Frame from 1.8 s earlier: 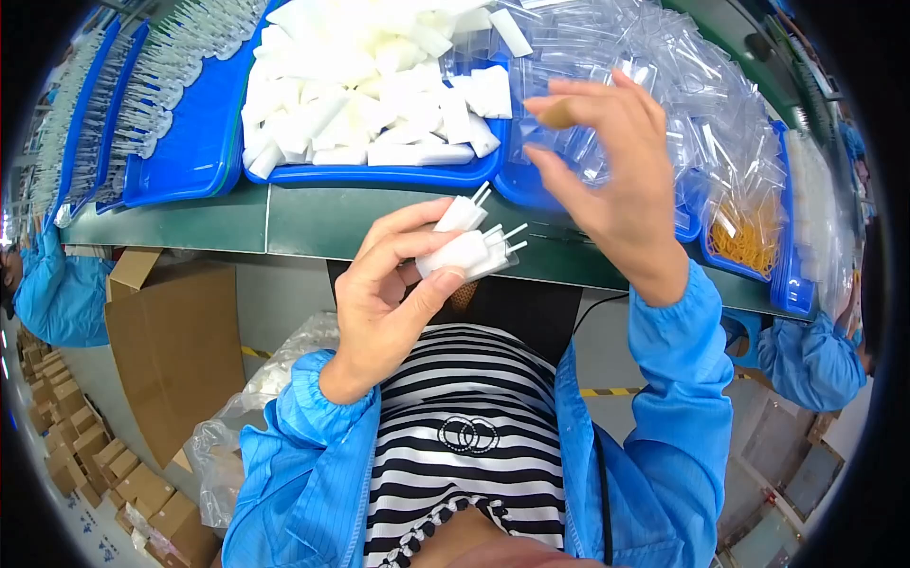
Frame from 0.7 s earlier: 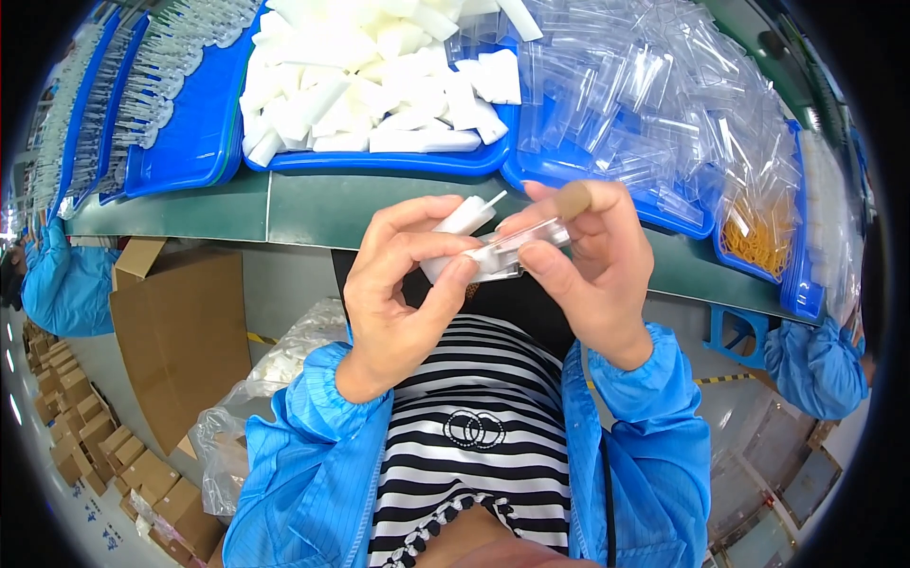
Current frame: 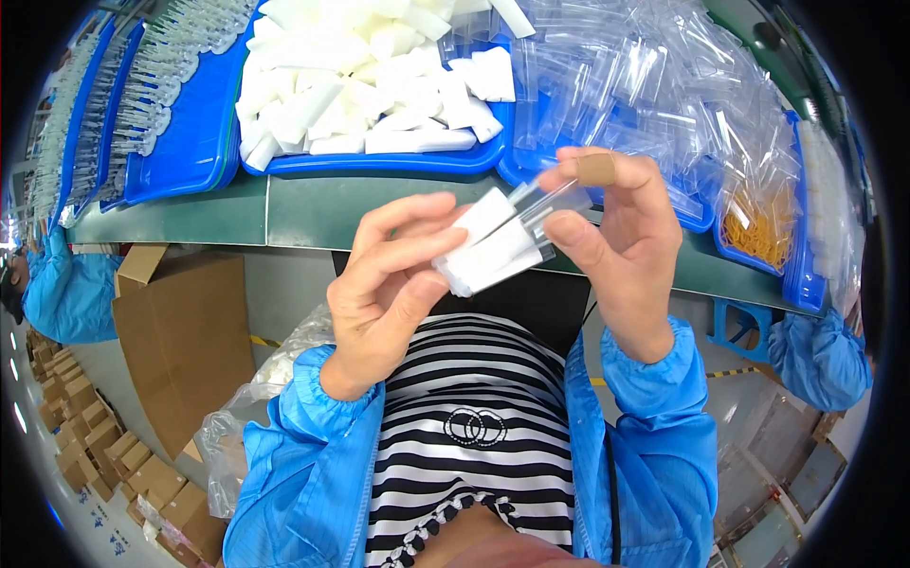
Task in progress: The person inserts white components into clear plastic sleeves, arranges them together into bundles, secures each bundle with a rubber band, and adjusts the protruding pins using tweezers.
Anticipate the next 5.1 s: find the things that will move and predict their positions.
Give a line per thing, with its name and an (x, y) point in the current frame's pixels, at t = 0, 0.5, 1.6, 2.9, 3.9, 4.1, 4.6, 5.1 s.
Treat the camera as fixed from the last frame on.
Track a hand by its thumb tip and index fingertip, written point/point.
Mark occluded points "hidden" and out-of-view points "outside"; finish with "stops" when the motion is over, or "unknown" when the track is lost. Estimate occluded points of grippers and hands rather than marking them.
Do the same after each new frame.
bundle of white components with pins: (486, 246) (491, 257) (451, 236) (457, 239) (455, 233) (470, 235) (474, 249) (465, 233)
clear plastic sleeve: (547, 216) (516, 268) hidden hidden hidden hidden hidden hidden
clear plastic sleeve: hidden hidden hidden (517, 213) (489, 233) (484, 242) hidden hidden
left hand: (457, 281)/(456, 240) (477, 307)/(451, 289) (437, 263)/(434, 222) (468, 261)/(458, 225) (458, 259)/(452, 218) (440, 276)/(429, 220) (454, 282)/(452, 235) (444, 258)/(436, 221)
right hand: (542, 221)/(567, 164) (527, 268)/(546, 226) (509, 93)/(526, 58) (505, 229)/(537, 173) (506, 223)/(516, 195) (538, 209)/(557, 179) (501, 275)/(515, 226) (577, 131)/(568, 92)

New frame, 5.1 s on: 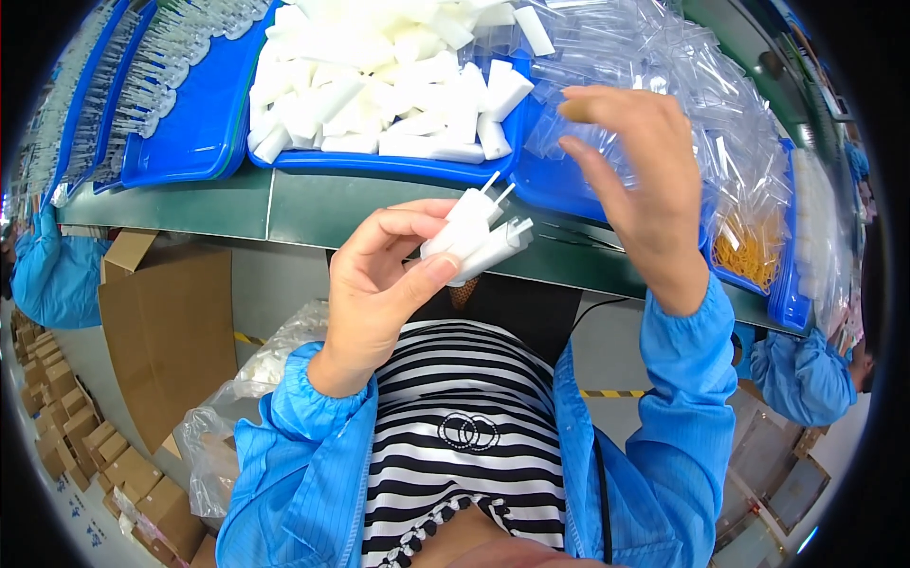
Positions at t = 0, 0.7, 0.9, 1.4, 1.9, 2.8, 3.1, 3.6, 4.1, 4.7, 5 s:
bundle of white components with pins: (473, 239) (479, 234) (477, 239) (480, 241) (483, 236) (487, 270) (469, 236) (455, 233) (457, 235) stops
clear plastic sleeve: hidden (547, 219) (535, 240) (531, 235) (532, 229) hidden hidden hidden hidden hidden hidden
clear plastic sleeve: hidden hidden hidden hidden hidden hidden hidden (597, 166) (537, 210) (522, 222) (515, 240)
left hand: (451, 262)/(446, 226) (471, 267)/(467, 229) (471, 260)/(466, 230) (476, 270)/(473, 247) (463, 266)/(467, 225) (457, 292)/(455, 226) (461, 280)/(436, 207) (455, 265)/(434, 211) (460, 270)/(443, 227) (463, 261)/(453, 233) (470, 259)/(460, 233)
right hand: (585, 148)/(581, 111) (520, 221)/(535, 202) (504, 241)/(537, 220) (512, 231)/(525, 213) (527, 224)/(533, 197) (499, 295)/(518, 255) (546, 206)/(569, 171) (579, 164)/(581, 121) (521, 221)/(559, 172) (505, 234)/(541, 186) (497, 248)/(538, 208)

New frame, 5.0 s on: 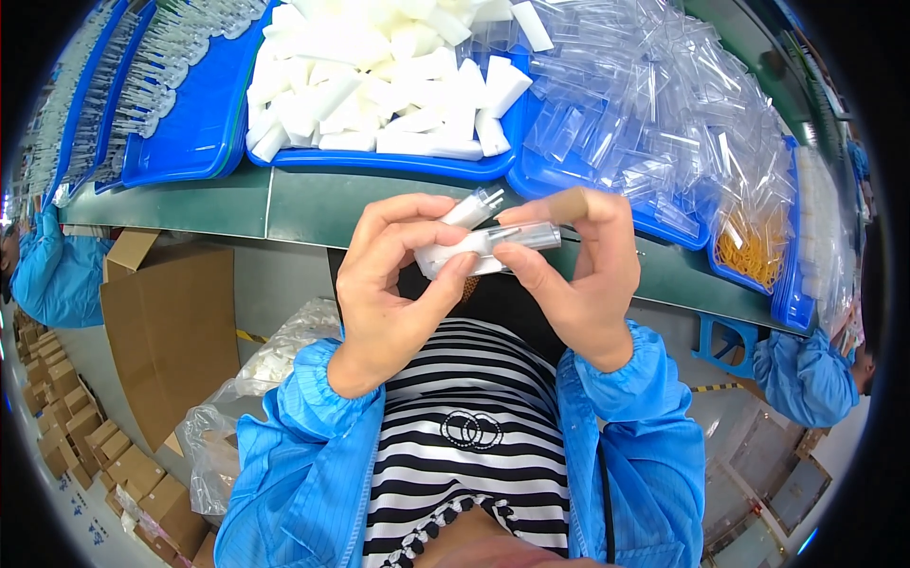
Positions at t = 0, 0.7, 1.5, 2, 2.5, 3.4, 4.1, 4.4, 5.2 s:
bundle of white components with pins: (461, 240) (481, 239) (492, 246) (500, 241) (490, 252) (480, 247) (479, 258) (482, 259) (494, 261)
clear plastic sleeve: (516, 239) (533, 225) (515, 255) hidden hidden hidden hidden hidden hidden
metal tweezers: (594, 235) (594, 235) (594, 235) (594, 235) (594, 235) (583, 232) (589, 253) stops
left hand: (471, 258)/(460, 232) (445, 279)/(434, 228) (460, 287)/(448, 220) (475, 275)/(488, 217) (482, 281)/(484, 220) (475, 273)/(485, 202) (471, 285)/(488, 226) (471, 286)/(492, 228) (488, 289)/(501, 227)
right hand: (498, 247)/(540, 206) (552, 211)/(570, 178) (514, 254)/(547, 204) (488, 277)/(509, 164) (506, 277)/(512, 220) (597, 254)/(599, 236) (604, 260)/(608, 247) stops

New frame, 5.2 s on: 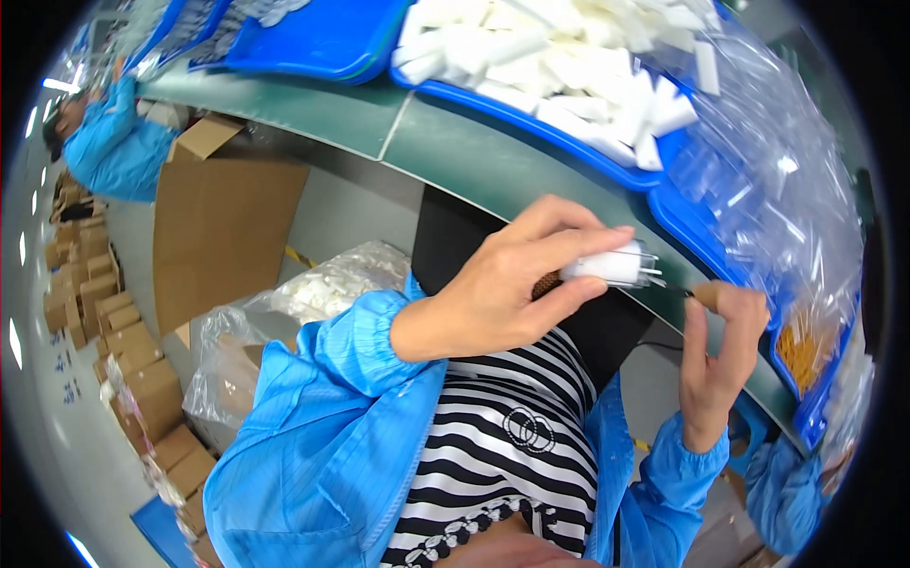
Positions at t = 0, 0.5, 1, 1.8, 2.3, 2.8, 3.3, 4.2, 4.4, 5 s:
bundle of white components with pins: (609, 264) (598, 252) (586, 237) (603, 247) (609, 267) (594, 263) (594, 263) (600, 266) (600, 263) (591, 261)
metal tweezers: (684, 293) (692, 281) (680, 282) (700, 281) (692, 288) (676, 295) (676, 289) (684, 280) (696, 275) (683, 291)
left hand: (592, 289)/(626, 235) (582, 273)/(612, 218) (576, 244)/(594, 196) (585, 227)/(606, 209) (593, 239)/(611, 256) (609, 284)/(606, 250) (601, 263)/(604, 261) (593, 242)/(611, 280) (586, 235)/(606, 283) (600, 266)/(604, 255)

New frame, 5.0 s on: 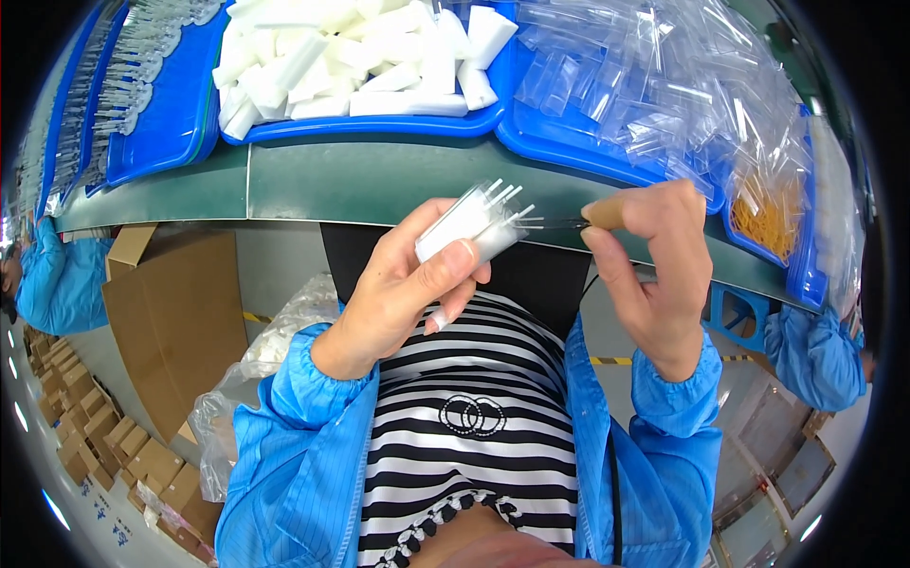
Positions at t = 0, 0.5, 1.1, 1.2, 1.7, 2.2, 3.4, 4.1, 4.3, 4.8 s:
bundle of white components with pins: (466, 230) (469, 234) (458, 226) (465, 232) (462, 248) (473, 255) (481, 267) (479, 269) (481, 271) (460, 262)
metal tweezers: (573, 223) (564, 231) (587, 198) (572, 196) (556, 189) (557, 189) (544, 251) (547, 247) (547, 251) (547, 203)
left hand: (463, 235)/(490, 216) (492, 251)/(481, 206) (395, 184)/(517, 227) (398, 185)/(519, 218) (411, 213)/(513, 231) (417, 214)/(526, 249) (516, 306)/(501, 252) (514, 316)/(519, 257) (515, 319)/(521, 262) (508, 313)/(506, 245)
right hand: (589, 231)/(610, 220) (580, 235)/(594, 229) (598, 211)/(610, 198) (586, 212)/(592, 197) (581, 210)/(572, 189) (579, 209)/(577, 192) (569, 251)/(572, 235) (567, 246)/(577, 228) (562, 254)/(573, 235) (570, 227)/(575, 203)

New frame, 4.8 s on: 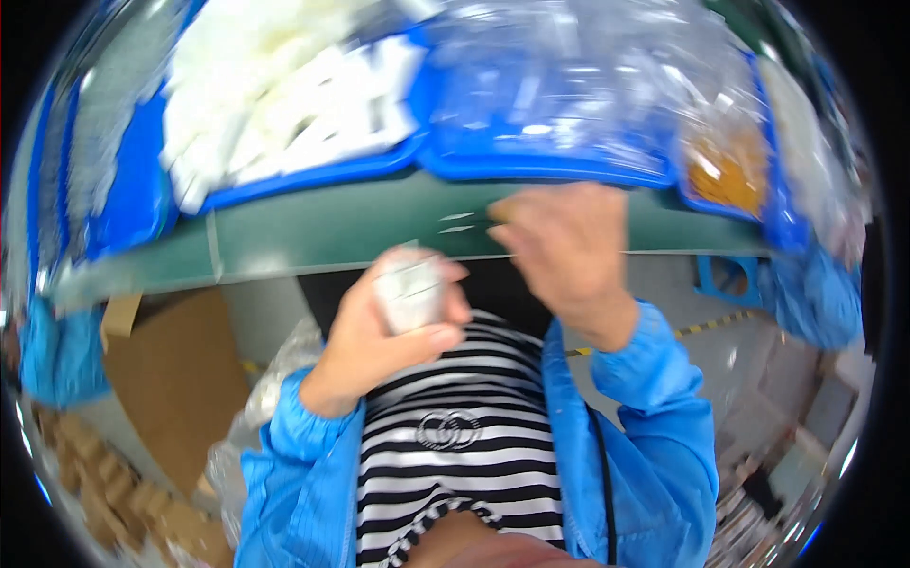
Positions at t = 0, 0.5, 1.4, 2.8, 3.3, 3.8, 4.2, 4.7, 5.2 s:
bundle of white components with pins: (409, 291) (413, 269) (375, 233) (450, 408) (373, 295) (372, 282) (463, 304) (446, 265) (470, 287)
metal tweezers: (483, 220) (494, 190) stops
yellow rubber band: hidden hidden hidden hidden (436, 308) (436, 284) (454, 289) (449, 282) (470, 289)
left hand: (461, 330)/(453, 267) (478, 308)/(457, 265) (441, 211)/(421, 190) (512, 397)/(497, 350) (458, 346)/(420, 260) (440, 312)/(421, 195) (463, 274)/(424, 166) (490, 295)/(476, 201) (461, 328)/(436, 237)
right hand: (512, 237)/(510, 215) (674, 198)/(681, 190) (625, 160)/(620, 156) (540, 245)/(594, 108) (467, 356)/(484, 292) (551, 361)/(498, 176) (443, 316)/(449, 268) (484, 310)/(468, 240) (494, 314)/(478, 241)

